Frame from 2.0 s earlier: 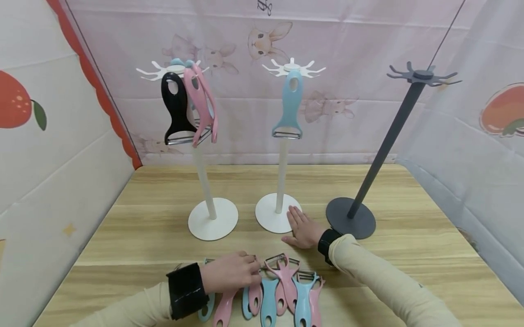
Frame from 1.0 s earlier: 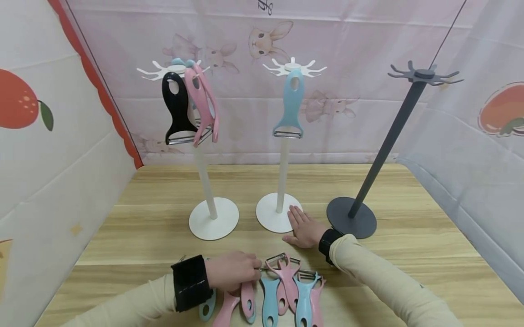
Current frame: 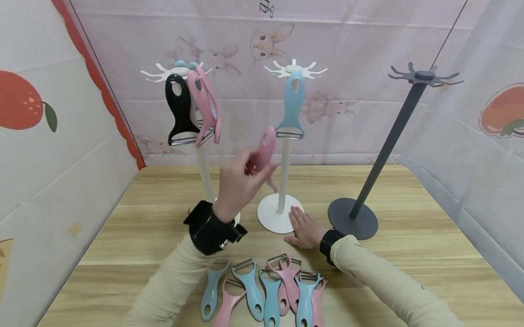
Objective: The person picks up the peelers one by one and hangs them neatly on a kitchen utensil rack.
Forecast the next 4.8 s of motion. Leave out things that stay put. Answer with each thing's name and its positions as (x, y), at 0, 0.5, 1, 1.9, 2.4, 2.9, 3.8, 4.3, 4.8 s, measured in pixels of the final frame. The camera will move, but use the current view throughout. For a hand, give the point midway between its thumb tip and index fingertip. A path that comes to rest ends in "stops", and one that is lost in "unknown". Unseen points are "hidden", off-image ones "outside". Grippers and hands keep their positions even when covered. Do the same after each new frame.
pink peeler: (264, 156) (271, 103) (276, 101) stops
pale teal peeler: (211, 291) (211, 291) (211, 291) (211, 291) (208, 294) (210, 294) (261, 184) (253, 112) (260, 91)
left hand: (266, 162) (272, 110) (268, 111) (246, 222) (210, 278) (205, 278) (258, 189) (251, 118) (254, 99)

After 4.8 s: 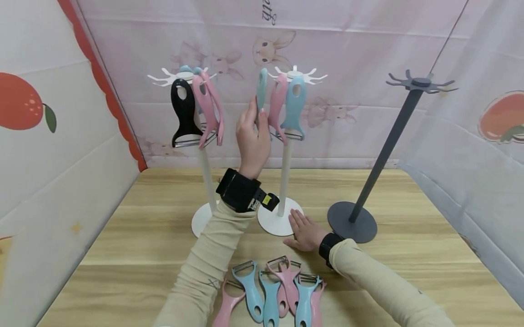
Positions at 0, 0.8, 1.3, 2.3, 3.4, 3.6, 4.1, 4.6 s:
pale teal peeler: (262, 95) (269, 103) stops
light blue peeler: (304, 302) (304, 302) (304, 302) (305, 313) (311, 309) (307, 294) (323, 182) (326, 104)
left hand: (256, 103) (253, 136) (264, 201) (268, 229) stops

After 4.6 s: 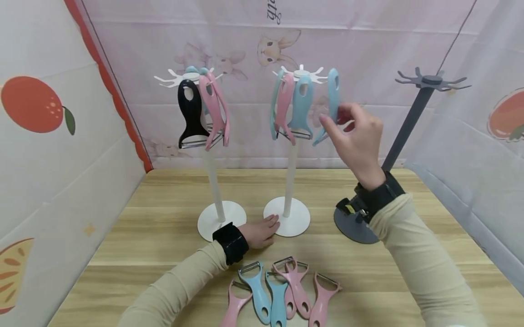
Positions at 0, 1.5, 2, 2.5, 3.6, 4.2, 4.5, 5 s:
light blue peeler: (332, 103) (318, 106) stops
pink peeler: (296, 285) (296, 285) (301, 297) (298, 285) (346, 132) (332, 100) (325, 102) (325, 103)
right hand: (324, 115) (288, 273) (286, 278) (291, 270) (337, 136) (327, 102) (326, 105) (331, 126)

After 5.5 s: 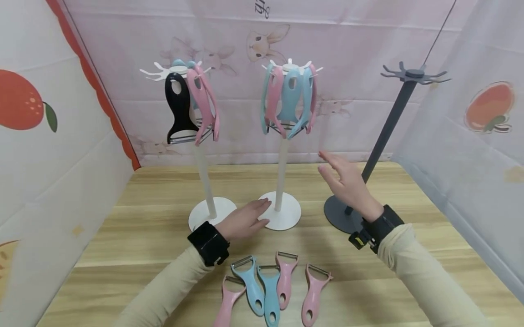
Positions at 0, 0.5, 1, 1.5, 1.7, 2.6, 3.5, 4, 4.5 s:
pink peeler: (285, 279) (285, 279) (285, 279) (285, 279) (287, 289) (319, 229) (395, 115) (411, 102) (412, 108)
left hand: (266, 211) (262, 215) (279, 236) (283, 261) (283, 270) (309, 231) (386, 129) (399, 119) (370, 155)
right hand: (316, 158) (324, 205) (349, 218) (346, 220) stops

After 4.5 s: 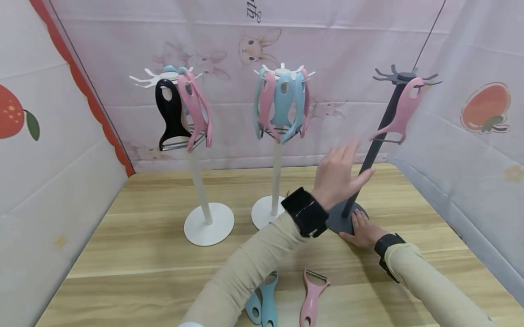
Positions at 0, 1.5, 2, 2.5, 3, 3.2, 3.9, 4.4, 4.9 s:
pink peeler: (312, 297) (305, 302) (305, 305) (314, 294) (352, 222) (353, 178) (382, 105) stops
left hand: (364, 158) (310, 282) (301, 288) (305, 277) (334, 223) (341, 190) (372, 126) (378, 132) (351, 168)

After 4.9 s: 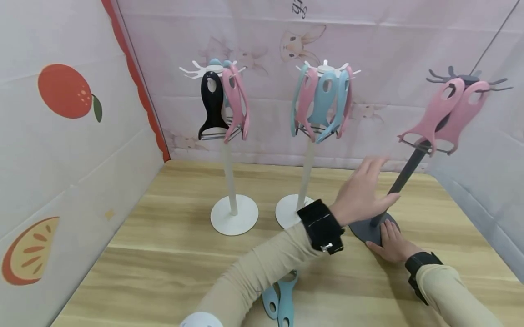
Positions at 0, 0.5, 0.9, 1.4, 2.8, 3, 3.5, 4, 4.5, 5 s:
light blue peeler: (269, 301) (269, 301) (269, 301) (270, 294) (300, 257) (321, 241) (353, 179) (391, 129) (413, 98) (417, 106)
left hand: (390, 175) (343, 244) (274, 270) (265, 273) (289, 251) (308, 238) (348, 186) (386, 139) (404, 111) (392, 130)

